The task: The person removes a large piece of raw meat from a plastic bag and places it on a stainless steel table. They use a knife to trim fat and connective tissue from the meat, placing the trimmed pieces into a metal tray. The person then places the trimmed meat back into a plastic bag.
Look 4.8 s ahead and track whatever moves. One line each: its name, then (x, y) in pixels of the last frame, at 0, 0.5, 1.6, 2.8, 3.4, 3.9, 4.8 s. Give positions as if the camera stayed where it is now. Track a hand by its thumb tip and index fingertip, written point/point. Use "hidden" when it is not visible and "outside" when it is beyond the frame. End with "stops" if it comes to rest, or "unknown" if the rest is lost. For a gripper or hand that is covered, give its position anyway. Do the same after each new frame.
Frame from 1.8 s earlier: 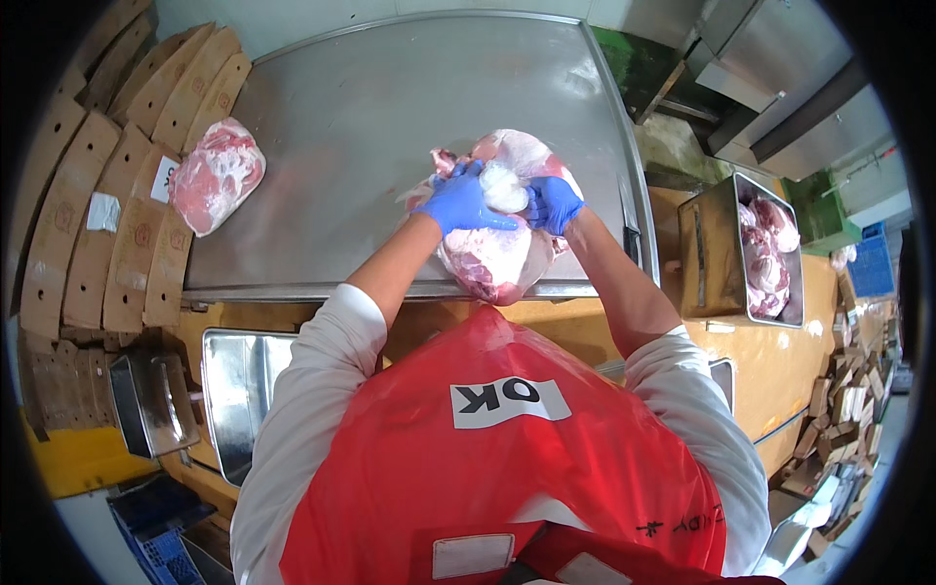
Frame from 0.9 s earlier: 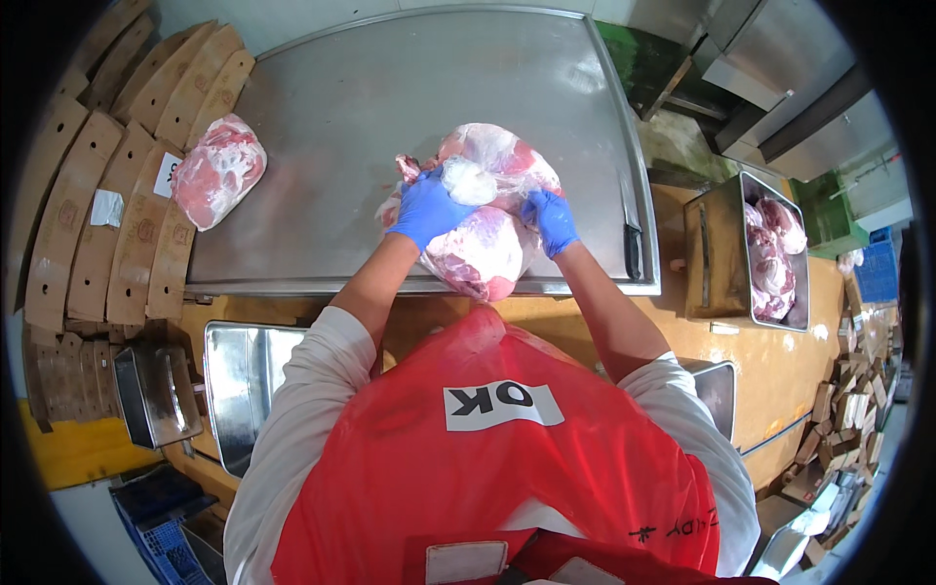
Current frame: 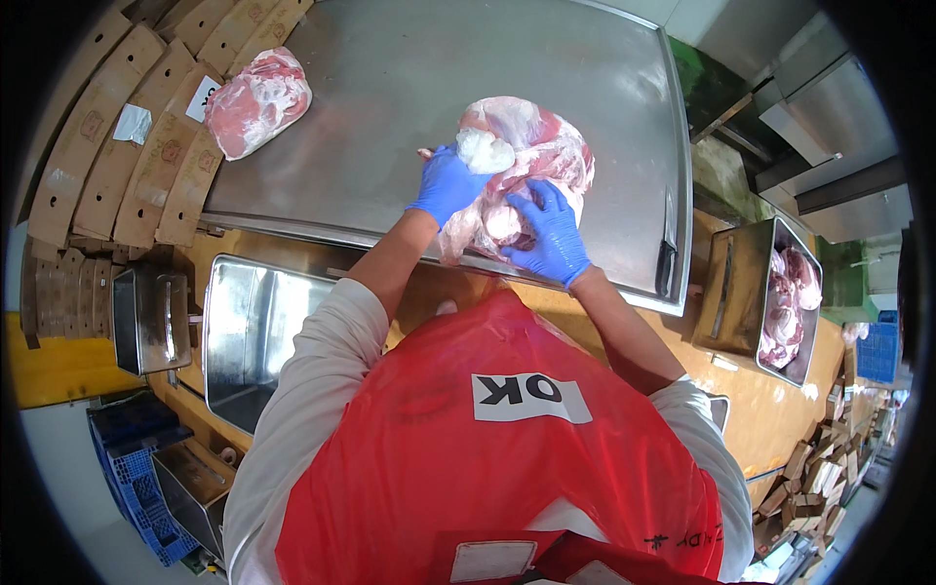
large boneless raw pork leg: (519, 178) (532, 174) (537, 174) (548, 175) (537, 191) (552, 198) (553, 199)
crumpled clear plastic bag: (480, 158) (492, 165) (456, 154) (496, 147) (529, 172) (535, 179) (528, 173)
left hand: (490, 171)/(485, 152) (504, 180)/(501, 153) (464, 141)/(463, 137) (509, 154)/(513, 139) (528, 196)/(517, 165) (515, 190)/(519, 172) (519, 192)/(516, 169)
right hand: (510, 239)/(519, 203) (521, 220)/(528, 203) (512, 188)/(527, 182) (514, 178)/(516, 181) (594, 155)/(589, 157) (614, 166)/(596, 156) (547, 195)/(547, 188)

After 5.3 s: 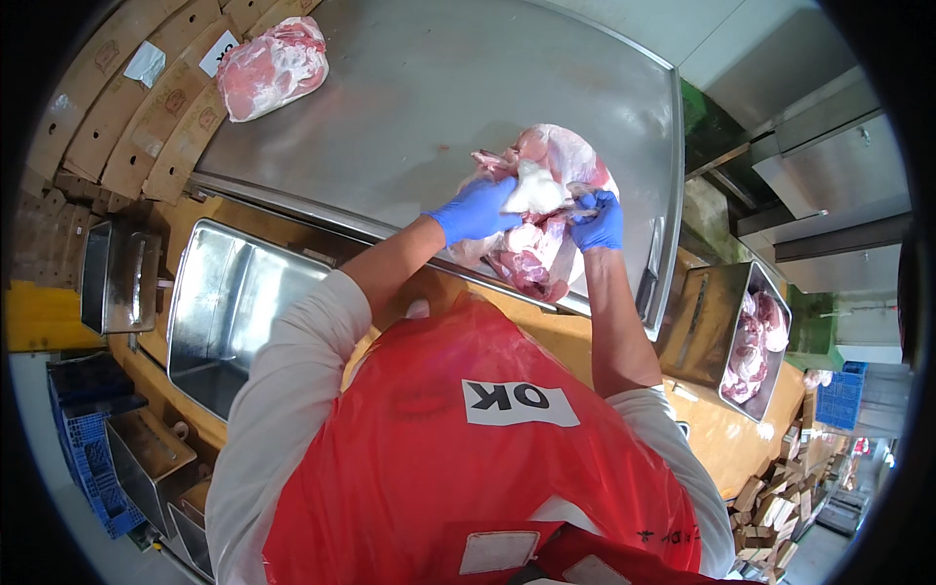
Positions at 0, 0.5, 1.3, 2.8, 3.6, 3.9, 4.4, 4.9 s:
large boneless raw pork leg: (544, 215) (543, 207) (546, 211) (559, 214) (566, 217) (565, 211) (571, 216) (585, 220)
crumpled clear plastic bag: (535, 195) (528, 217) (509, 173) (359, 71) (588, 194) (598, 208) (611, 192) (576, 88)
left hand: (519, 218)/(517, 187) (488, 232)/(498, 210) (514, 192)/(520, 187) (363, 99)/(376, 93) (556, 214)/(565, 193) (586, 228)/(594, 215) (609, 199)/(614, 186) (571, 97)/(580, 78)
right hand: (596, 189)/(595, 194) (596, 192)/(590, 192) (567, 169)/(556, 178) (579, 163)/(573, 170) (640, 196)/(635, 199) (605, 237)/(610, 220) (608, 208)/(592, 221) (588, 196)/(598, 175)

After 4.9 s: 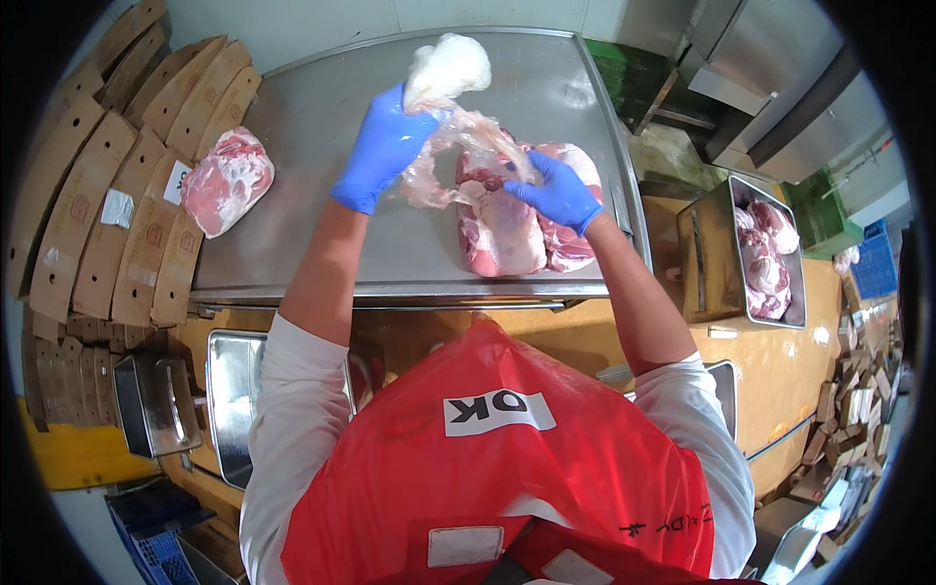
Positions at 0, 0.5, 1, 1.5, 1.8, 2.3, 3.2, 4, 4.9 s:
large boneless raw pork leg: (526, 209) (527, 196) (504, 193) (492, 199) (484, 205) (488, 178) (488, 178) (533, 159) (519, 158)
crumpled clear plastic bag: (442, 102) (326, 181) (359, 266) (383, 256) (373, 257) (512, 229) outside hidden hidden
left hand: (439, 112)/(444, 92) (322, 186)/(321, 164) (352, 271)/(335, 252) (379, 268)/(363, 242) (365, 254)/(373, 244) (512, 207)/(527, 209) (631, 418)/(629, 401) (517, 174)/(518, 146) (481, 197)/(475, 171)
right hand: (508, 186)/(514, 164) (517, 216)/(515, 183) (497, 220)/(492, 182) (480, 226)/(475, 188) (462, 238)/(466, 198) (471, 281)/(550, 204) outside (648, 492)/(650, 491) (505, 220)/(538, 165)

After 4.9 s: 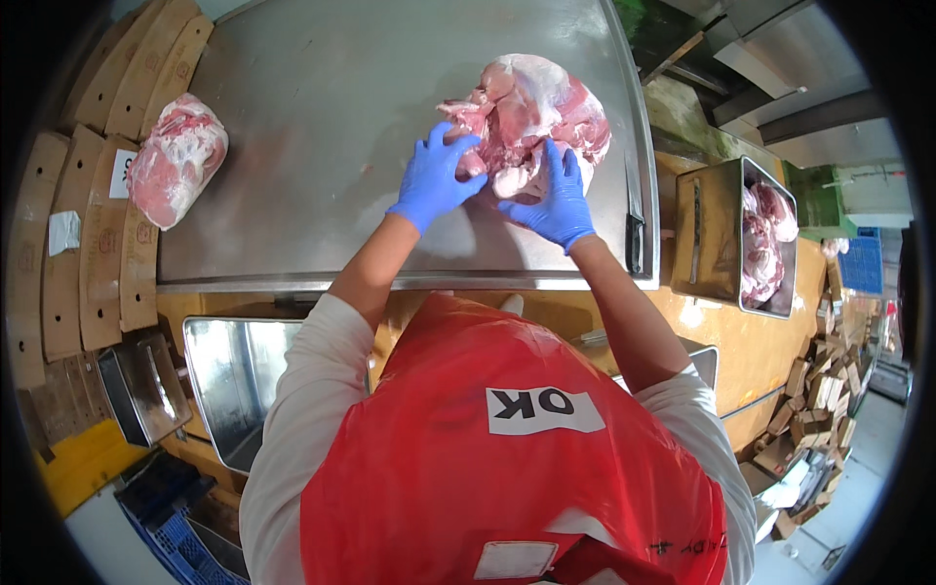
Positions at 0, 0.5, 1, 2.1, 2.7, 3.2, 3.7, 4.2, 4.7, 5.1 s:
large boneless raw pork leg: (529, 129) (498, 144) (498, 149) (497, 167) (497, 167) (498, 170) (496, 172) (499, 172) stops
left hand: (480, 177)/(474, 143) (484, 210)/(476, 182) (476, 212)/(470, 189) (478, 242)/(474, 218) (475, 241)/(471, 219) (470, 242)/(469, 220) (460, 239)/(458, 221) (449, 228)/(451, 213) (447, 234)/(449, 218) (443, 237)/(448, 223)
right hand: (508, 206)/(554, 143) (542, 184)/(545, 146) (555, 192)/(546, 153) (533, 220)/(534, 169) (546, 217)/(556, 175) (551, 233)/(573, 207) (570, 234)/(570, 225) (575, 235)/(573, 237) (565, 251)/(574, 235) (539, 275)/(551, 225)

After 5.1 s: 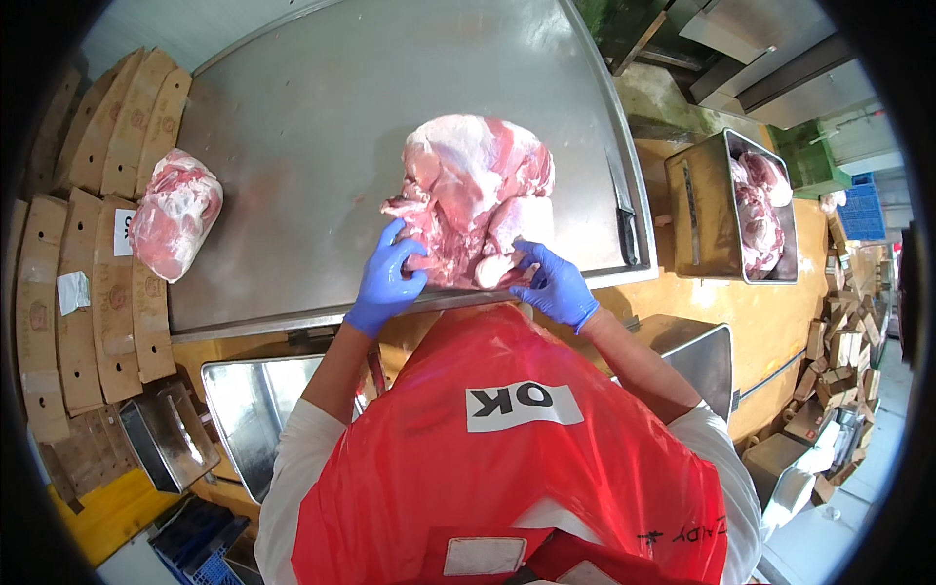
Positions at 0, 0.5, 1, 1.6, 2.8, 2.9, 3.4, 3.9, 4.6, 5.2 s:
large boneless raw pork leg: (474, 200) (464, 218) (452, 214) (486, 210) (799, 266) (799, 266) (799, 266) (799, 266) (799, 266) hidden
left hand: (418, 269)/(420, 256) (383, 194)/(387, 189) (410, 199)/(421, 189) (442, 200)/(455, 189) (579, 112)/(564, 110) (503, 99)/(497, 99) (429, 249)/(440, 224) (519, 377)/(526, 350) (560, 463)/(567, 440) (571, 410)/(570, 386)
right hand: (514, 292)/(520, 242) (545, 208)/(537, 218) (531, 192)/(513, 207) (603, 200)/(585, 193) (688, 314)/(680, 316) (664, 320)/(658, 322) (571, 423)/(570, 421) (509, 515)/(505, 513) (582, 519)/(577, 515) (569, 477)/(569, 478)

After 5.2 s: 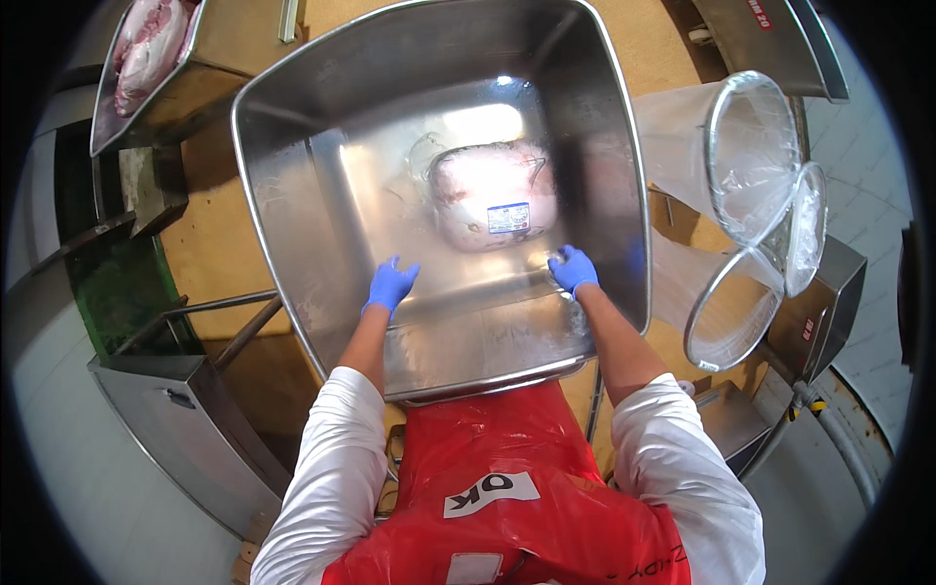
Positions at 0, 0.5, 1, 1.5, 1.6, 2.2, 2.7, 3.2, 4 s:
vacuum-packed pork leg with blue label: (493, 196) (491, 196) (490, 200) (469, 224) (467, 230) (455, 259) (452, 260) (460, 277) (382, 365)
left hand: (417, 268)/(394, 257) (429, 180)/(379, 170) (427, 166)/(441, 176) (399, 204)/(425, 219) (394, 210)/(419, 222) (391, 259)/(408, 261) (392, 262)/(411, 260) (377, 281)/(395, 268) (327, 370)/(346, 346)
right hand: (549, 260)/(561, 248) (536, 156)/(554, 148) (527, 146)/(541, 148) (517, 177)/(531, 189) (516, 182)/(523, 196) (509, 202)/(501, 218) (509, 202)/(491, 213) (516, 210)/(507, 207) (375, 292)/(365, 299)

